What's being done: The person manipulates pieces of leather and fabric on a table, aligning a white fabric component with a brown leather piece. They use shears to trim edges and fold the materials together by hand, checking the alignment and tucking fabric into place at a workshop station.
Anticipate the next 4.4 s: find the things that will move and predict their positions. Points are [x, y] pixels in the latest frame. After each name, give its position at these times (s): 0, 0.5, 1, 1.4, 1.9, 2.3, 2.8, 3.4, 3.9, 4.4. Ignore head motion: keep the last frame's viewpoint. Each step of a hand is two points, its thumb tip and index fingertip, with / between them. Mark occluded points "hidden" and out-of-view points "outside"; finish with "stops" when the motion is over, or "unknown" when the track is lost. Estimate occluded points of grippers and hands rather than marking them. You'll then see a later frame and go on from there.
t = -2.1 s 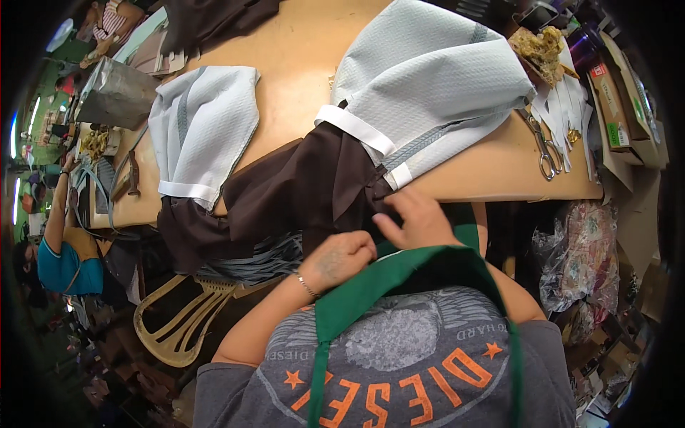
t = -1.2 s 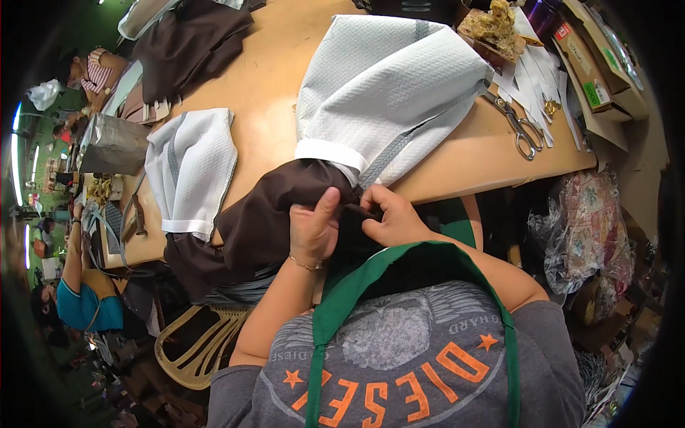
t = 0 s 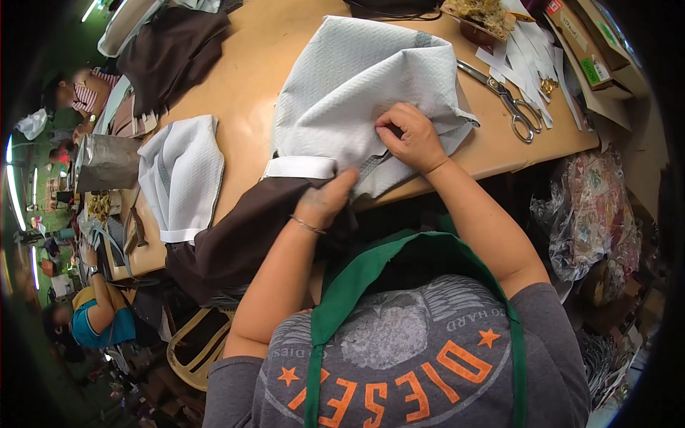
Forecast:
white bag with brown lining: [337, 134] [338, 134] [335, 146] [331, 147] [329, 148] [326, 168] [202, 214] [286, 169] [308, 121] [313, 131]
left hand: [355, 168]/[355, 172] [380, 166]/[379, 166] [354, 190]/[348, 176] [334, 203]/[322, 182] [330, 219]/[328, 212] [293, 308]/[300, 275] [218, 261]/[178, 228] [273, 217]/[269, 196] [342, 174]/[318, 159] [377, 188]/[349, 183]
right hand: [382, 129]/[383, 125] [380, 130]/[379, 126] [384, 122]/[383, 120] [387, 120]/[387, 117] [383, 121]/[383, 118] [296, 96]/[278, 91] [217, 77]/[186, 82] [352, 202]/[359, 211] [378, 155]/[377, 156] [373, 185]/[372, 177]

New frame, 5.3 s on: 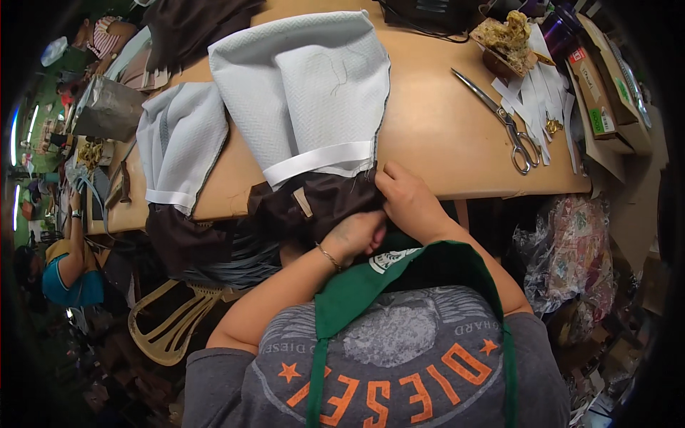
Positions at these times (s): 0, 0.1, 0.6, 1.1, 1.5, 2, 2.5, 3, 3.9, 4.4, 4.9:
white bag with brown lining: [316, 126] [317, 126] [313, 120] [309, 126] [283, 100] [320, 148] [314, 151] [326, 150] [317, 124] [318, 134] [315, 134]
left hand: [381, 213]/[375, 239] [361, 198]/[358, 221] [341, 175]/[337, 158] [338, 159]/[319, 133] [266, 129]/[280, 105] [290, 168]/[288, 138] [265, 152]/[291, 128] [299, 249]/[296, 196] [298, 177]/[317, 175] [295, 176]/[320, 177] [292, 177]/[317, 176]
right hand: [385, 196]/[381, 187] [386, 200]/[384, 192] [366, 219]/[364, 208] [325, 254]/[328, 237] [375, 189]/[363, 168] [297, 172]/[287, 158] [408, 171]/[390, 149] [411, 185]/[392, 150] [322, 139]/[322, 127] [345, 199]/[334, 191] [335, 208]/[318, 196]

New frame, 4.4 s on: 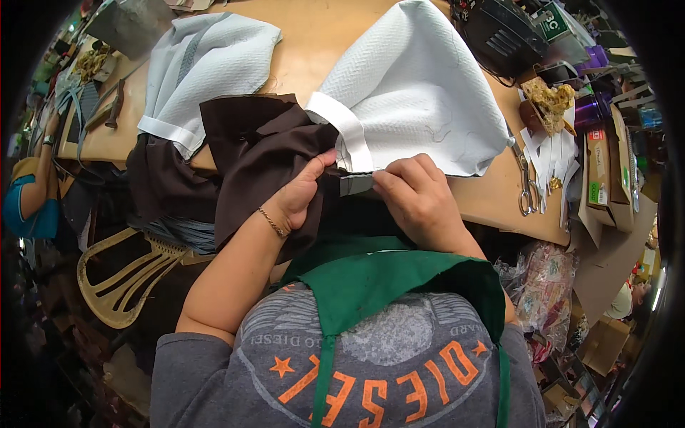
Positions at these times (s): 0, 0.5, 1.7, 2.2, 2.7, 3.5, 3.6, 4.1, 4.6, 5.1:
white bag with brown lining: [375, 118] [375, 117] [385, 109] [394, 103] [389, 99] [389, 103] [389, 105] [391, 102] [393, 104] [394, 108]
left hand: [329, 151]/[352, 161] [331, 151]/[354, 159] [330, 246]/[330, 233] [362, 155]/[369, 130] [366, 151]/[372, 134] [368, 151]/[378, 133] [367, 152]/[378, 133] [369, 159]/[379, 133] stops
right hand: [386, 191]/[382, 180] [373, 197]/[362, 180] [370, 184]/[364, 171] [375, 187]/[370, 166] [382, 171]/[373, 156] [377, 184]/[374, 161] [377, 184]/[376, 160] [379, 184]/[381, 160] [405, 179]/[412, 167] [450, 184]/[455, 171]

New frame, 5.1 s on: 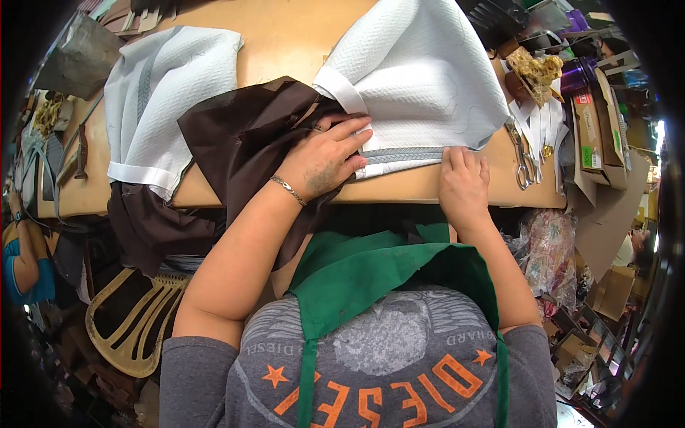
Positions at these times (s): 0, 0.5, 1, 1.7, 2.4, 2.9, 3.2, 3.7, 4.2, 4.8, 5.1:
white bag with brown lining: [380, 102] [378, 101] [386, 99] [386, 105] [413, 115] [393, 102] [386, 99] [404, 98] [429, 112] [414, 112] [401, 111]
left hand: [363, 163]/[369, 134] [357, 167]/[367, 134] [331, 141]/[331, 137] [346, 198]/[324, 195] [398, 181]/[378, 190] [371, 165]/[360, 168] [395, 158]/[367, 165] [398, 157]/[382, 162] [431, 162]/[414, 169] [393, 192]/[382, 175] [367, 197]/[354, 173]
right hand: [447, 171]/[450, 156] [375, 185]/[374, 155] [391, 179]/[397, 172] [346, 221]/[348, 214] [356, 250]/[348, 247] [434, 124]/[431, 119] [406, 106]/[407, 105] [405, 104]/[406, 103] [406, 107]/[407, 107] [414, 106]/[417, 107] [419, 105]/[419, 106]

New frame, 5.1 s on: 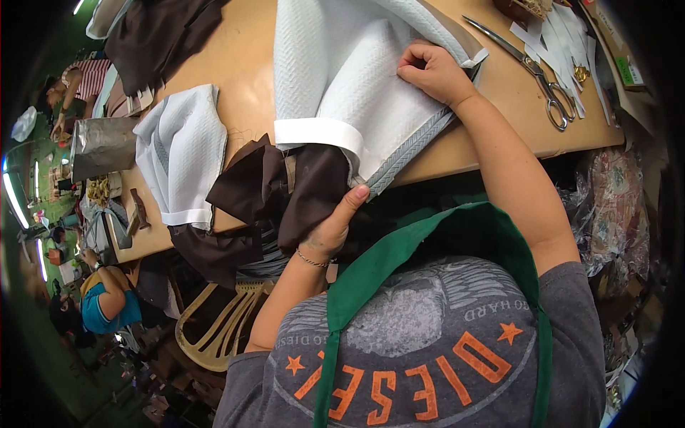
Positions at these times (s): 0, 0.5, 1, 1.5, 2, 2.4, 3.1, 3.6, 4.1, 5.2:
white bag with brown lining: [337, 102] [399, 117] [439, 157] [373, 184] [613, 312] [580, 347] [571, 291] [593, 298] stops
white bag with brown lining and gray center seam: [184, 184] [184, 184] [184, 184] [184, 184] [184, 184] [184, 184] [184, 169] [280, 140] [342, 79] [351, 87]
left hand: [362, 189]/[354, 166] [384, 158]/[385, 157] [385, 179]/[386, 167] [388, 289]/[402, 266] [228, 146]/[201, 131] [211, 150]/[192, 146] [196, 179]/[193, 182] [242, 76]/[251, 82] [439, 179]/[432, 144] [361, 145]/[379, 146]
right hand: [400, 72]/[403, 71] [383, 71]/[386, 67] [378, 67]/[378, 61] [446, 164]/[442, 155] unknown

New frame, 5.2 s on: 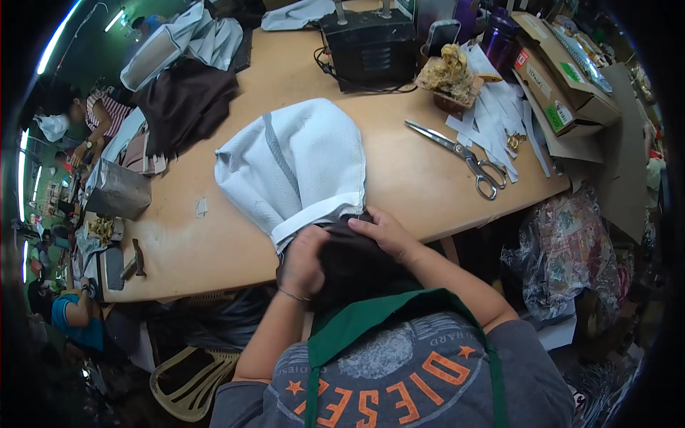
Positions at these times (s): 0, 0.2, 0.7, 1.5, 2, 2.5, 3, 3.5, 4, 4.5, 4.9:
white bag with brown lining and gray center seam: [308, 193] [313, 194] [317, 197] [290, 195] [315, 240] [315, 216] [319, 217] [305, 205] [292, 202] stops
left hand: [323, 232]/[337, 234] [299, 224]/[300, 226] [353, 246]/[352, 258] [258, 171]/[266, 173] [285, 224]/[298, 216] [263, 211]/[278, 194] [299, 207]/[319, 197] [302, 262]/[310, 260] [290, 238]/[302, 233] [285, 239]/[301, 230] [303, 245]/[312, 245]
right hand: [347, 221]/[347, 220] [360, 230]/[359, 226] [369, 245]/[369, 243] [325, 291]/[316, 273] [305, 244]/[291, 233] [421, 259]/[425, 220] [460, 190]/[463, 179] [323, 194]/[328, 189] [326, 226]/[320, 223] [326, 235]/[321, 229] [311, 248]/[313, 241]

